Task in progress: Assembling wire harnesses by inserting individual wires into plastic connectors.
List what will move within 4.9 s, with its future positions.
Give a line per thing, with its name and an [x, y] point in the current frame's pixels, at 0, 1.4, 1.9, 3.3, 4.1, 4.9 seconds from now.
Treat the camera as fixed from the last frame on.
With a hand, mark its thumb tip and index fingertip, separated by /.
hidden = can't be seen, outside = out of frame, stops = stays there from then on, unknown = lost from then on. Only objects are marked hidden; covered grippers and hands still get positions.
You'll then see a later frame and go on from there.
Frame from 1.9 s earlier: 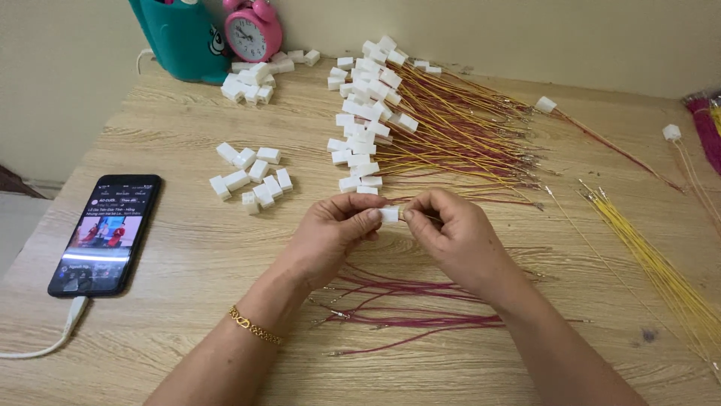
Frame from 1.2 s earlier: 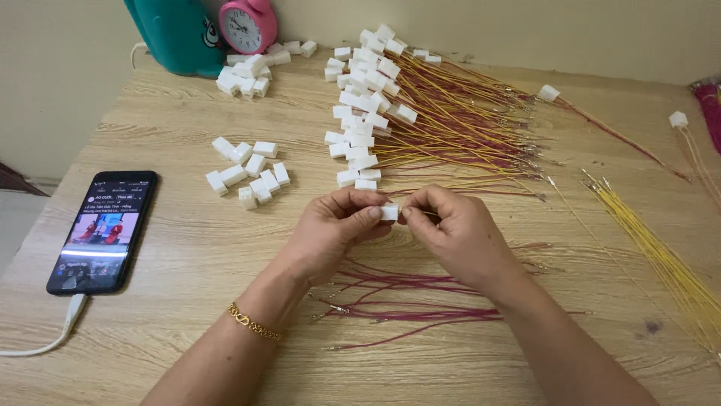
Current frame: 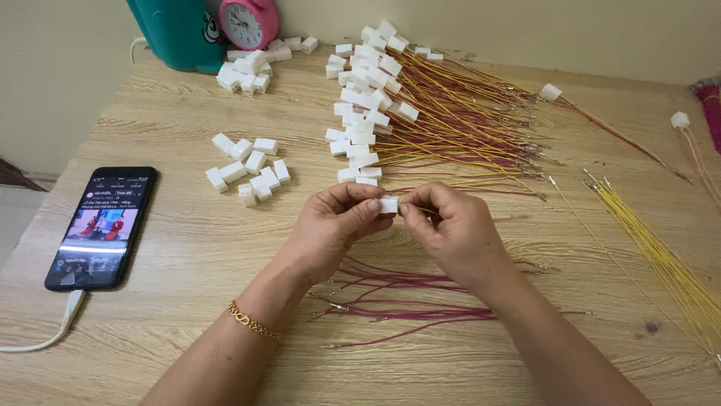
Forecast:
white plastic connector with red wire: [389, 205] [389, 208] [372, 52] hidden hidden hidden
yellow wire with metal terminals: [456, 223] [463, 226] [452, 86] hidden hidden hidden
white plastic connector: [282, 170] [282, 170] hidden hidden hidden [368, 205]
red wire with metal terminals: hidden hidden hidden [427, 252] [436, 233] [459, 207]
left hand: [378, 203]/[380, 195] [378, 207]/[380, 199] [370, 52]/[373, 46] [353, 195]/[365, 185] [368, 211]/[372, 207] [360, 208]/[379, 185]
right hand: [405, 210]/[403, 211] [409, 201]/[402, 206] [482, 99]/[479, 107] [421, 254]/[412, 246] [428, 235]/[424, 235] [424, 203]/[418, 200]

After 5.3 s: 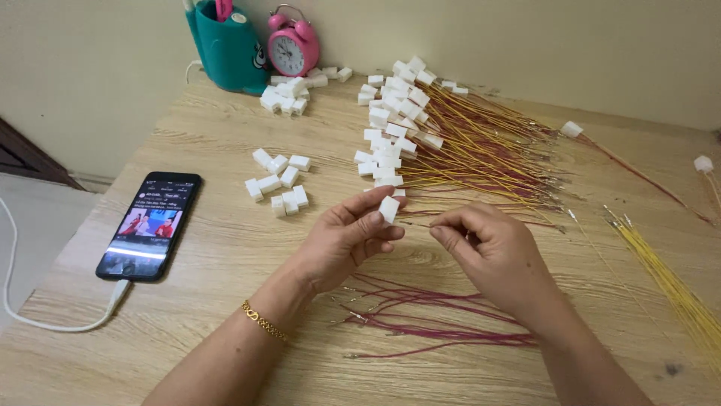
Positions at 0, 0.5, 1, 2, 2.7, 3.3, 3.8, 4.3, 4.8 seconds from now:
white plastic connector: [389, 209] [399, 219] [399, 224] [404, 233] [403, 231] [403, 232] [408, 239] stops
red wire with metal terminals: [473, 237] [483, 238] [486, 245] [486, 254] [480, 252] [479, 256] [480, 261] stops
left hand: [382, 214]/[393, 189] [389, 226]/[399, 202] [397, 240]/[403, 211] [404, 246]/[407, 222] [402, 242]/[403, 219] [404, 245]/[404, 218] [408, 246]/[406, 221] [407, 248]/[405, 225] [409, 248]/[409, 227]
right hand: [437, 229]/[429, 225] [449, 227]/[445, 224] [447, 240]/[447, 241] [438, 244]/[443, 249] [433, 243]/[432, 244] [429, 239]/[429, 239] [431, 251]/[427, 250] stops

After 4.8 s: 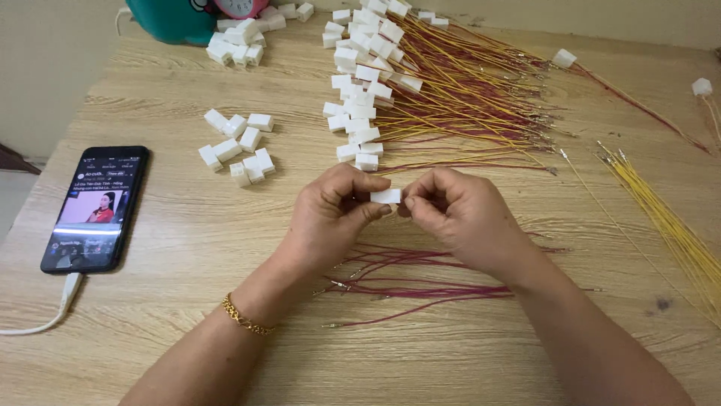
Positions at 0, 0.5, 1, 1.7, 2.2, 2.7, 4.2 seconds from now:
red wire with metal terminals: [465, 217] [471, 220] [467, 200] [463, 217] [458, 210] [466, 213] [464, 221]
yellow wire with metal terminals: [597, 200] [597, 200] [622, 212] [490, 189] [464, 207] [471, 209] [464, 214]
left hand: [387, 207]/[385, 184] [377, 210]/[378, 188] [372, 208]/[371, 180] [378, 200]/[383, 188] [373, 187]/[379, 176] [376, 196]/[381, 184] [385, 201]/[386, 191]
right hand: [413, 204]/[408, 205] [417, 204]/[412, 209] [567, 176]/[576, 172] [443, 184]/[436, 177] [422, 198]/[418, 200] [419, 197]/[420, 206] [409, 203]/[409, 207]

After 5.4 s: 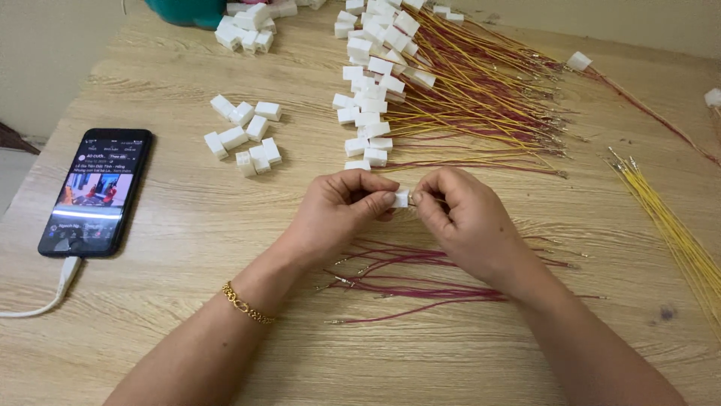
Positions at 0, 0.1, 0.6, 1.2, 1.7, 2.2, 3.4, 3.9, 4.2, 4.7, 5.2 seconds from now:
left hand: [393, 197]/[394, 187] [393, 195]/[392, 186] [393, 196]/[393, 187] [392, 197]/[393, 189] [386, 187]/[391, 181] [384, 187]/[390, 180] [387, 185]/[393, 181] [381, 183]/[391, 180] [383, 186]/[389, 180] [388, 191]/[392, 186] [390, 192]/[393, 187]

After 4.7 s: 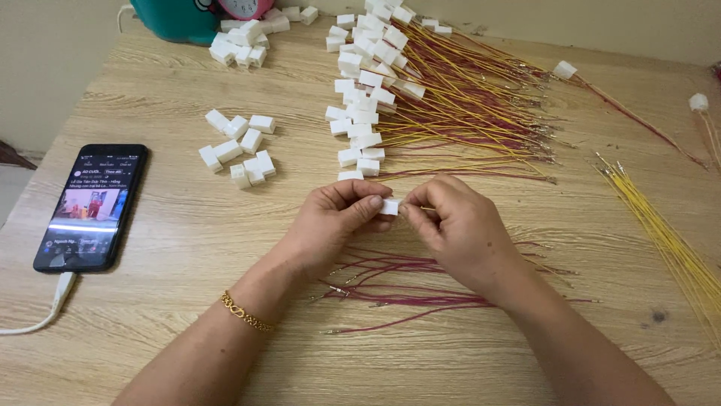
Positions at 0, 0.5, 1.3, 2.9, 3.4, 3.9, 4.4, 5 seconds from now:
white plastic connector: [261, 123] [261, 123] [261, 123] [261, 123] [261, 123] [321, 155] [393, 193] [397, 204]
red wire with metal terminals: hidden hidden hidden [414, 255] [424, 251] [513, 170] [480, 178] [472, 200]
right hand: [408, 207]/[411, 209] [407, 202]/[411, 211] [410, 208]/[409, 207] [390, 272]/[390, 255] [415, 258]/[414, 252] [483, 174]/[475, 169] [452, 176]/[449, 173] [431, 195]/[425, 193]

